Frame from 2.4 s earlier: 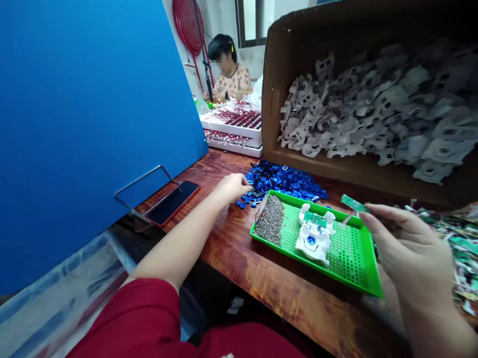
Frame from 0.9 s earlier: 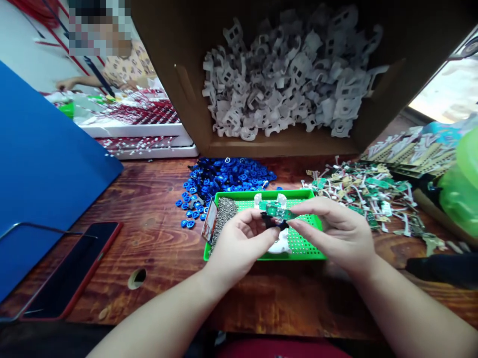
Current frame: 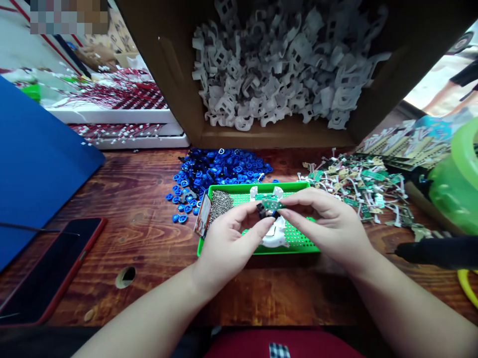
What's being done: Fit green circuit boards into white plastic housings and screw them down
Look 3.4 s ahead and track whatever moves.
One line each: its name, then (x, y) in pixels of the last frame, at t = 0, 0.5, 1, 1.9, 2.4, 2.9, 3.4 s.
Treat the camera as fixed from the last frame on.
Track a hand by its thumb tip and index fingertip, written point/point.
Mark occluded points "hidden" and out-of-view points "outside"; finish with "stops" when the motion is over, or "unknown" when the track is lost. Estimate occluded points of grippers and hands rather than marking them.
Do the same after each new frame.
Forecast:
small green circuit board with wires: (270, 204) (266, 201) (267, 202) (287, 200) (296, 181) (274, 219) (268, 222)
black plastic bracket: (267, 212) (264, 211) (268, 212) (288, 206) (292, 190) (274, 230) (272, 229)
white plastic housing with green board: (270, 220) (270, 220) (270, 220) (271, 208) (274, 213) (267, 202) (266, 205)
left hand: (273, 222)/(274, 207) (266, 208)/(261, 203) (266, 208)/(261, 201) (269, 215)/(266, 210) (285, 242)/(277, 204) (293, 252)/(274, 197) (279, 226)/(273, 194)
right hand: (284, 215)/(281, 206) (275, 223)/(273, 207) (273, 220)/(277, 198) (294, 213)/(290, 200) (296, 207)/(310, 181) (284, 241)/(284, 216) (292, 237)/(285, 213)

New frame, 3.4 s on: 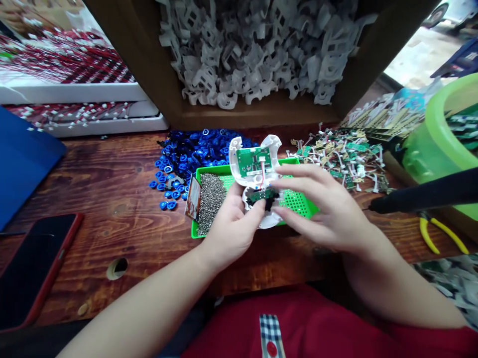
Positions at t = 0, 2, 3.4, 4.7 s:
small green circuit board with wires: (259, 196) (263, 280) (275, 287) (273, 288)
black plastic bracket: (264, 202) (268, 284) (279, 292) (278, 292)
white plastic housing with green board: (256, 181) (260, 265) (272, 275) (272, 276)
black electric screwdriver: (429, 194) (432, 199) (370, 300) (358, 285)
left hand: (270, 199)/(262, 169) (281, 287)/(274, 262) (295, 299)/(289, 270) (295, 300)/(290, 276)
right hand: (283, 208)/(275, 185) (422, 173)/(368, 157) (320, 290)/(350, 222) (327, 313)/(356, 242)

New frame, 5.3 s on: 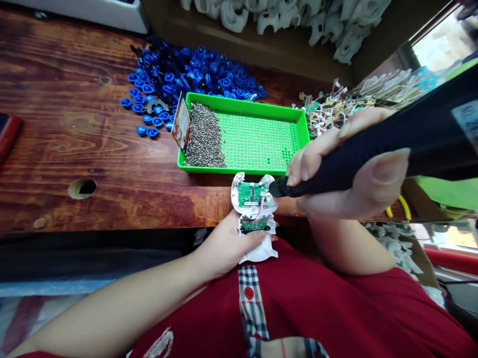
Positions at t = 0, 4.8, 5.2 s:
black electric screwdriver: (388, 144) (411, 118) (412, 89)
right hand: (374, 154)/(343, 139) (454, 78)/(414, 78) (386, 94)/(359, 92)

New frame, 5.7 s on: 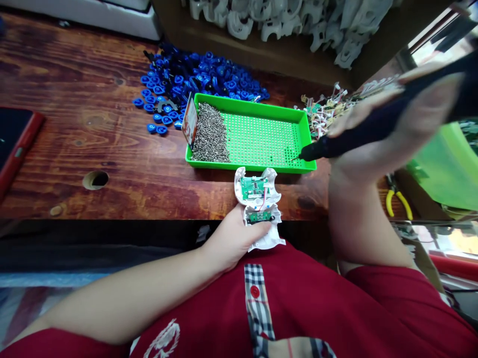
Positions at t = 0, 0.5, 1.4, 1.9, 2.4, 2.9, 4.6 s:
black electric screwdriver: (396, 114) (374, 218) (403, 96) (413, 53) (399, 58) (369, 116) (376, 94)

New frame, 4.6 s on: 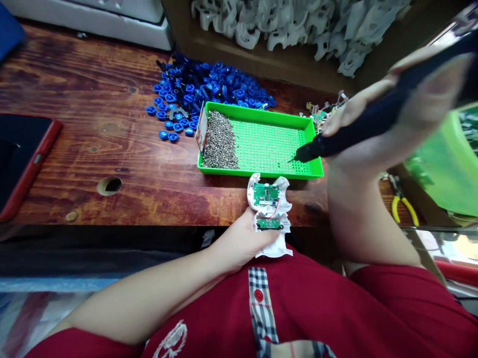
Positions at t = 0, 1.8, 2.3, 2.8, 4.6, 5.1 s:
small green circuit board with wires: (268, 224) (269, 224) (268, 224) (273, 213) (270, 226) (272, 225)
black electric screwdriver: (392, 109) (375, 210) (376, 208) (401, 101) hidden hidden

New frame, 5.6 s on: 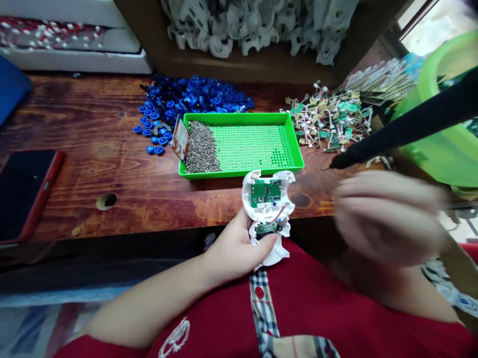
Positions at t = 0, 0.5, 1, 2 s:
left hand: (282, 235)/(275, 203) (282, 237)/(279, 199) (275, 237)/(281, 207) (263, 251)/(271, 234)
right hand: (322, 212)/(310, 209) (293, 231)/(281, 223) (283, 232)/(269, 223) (286, 233)/(274, 230)

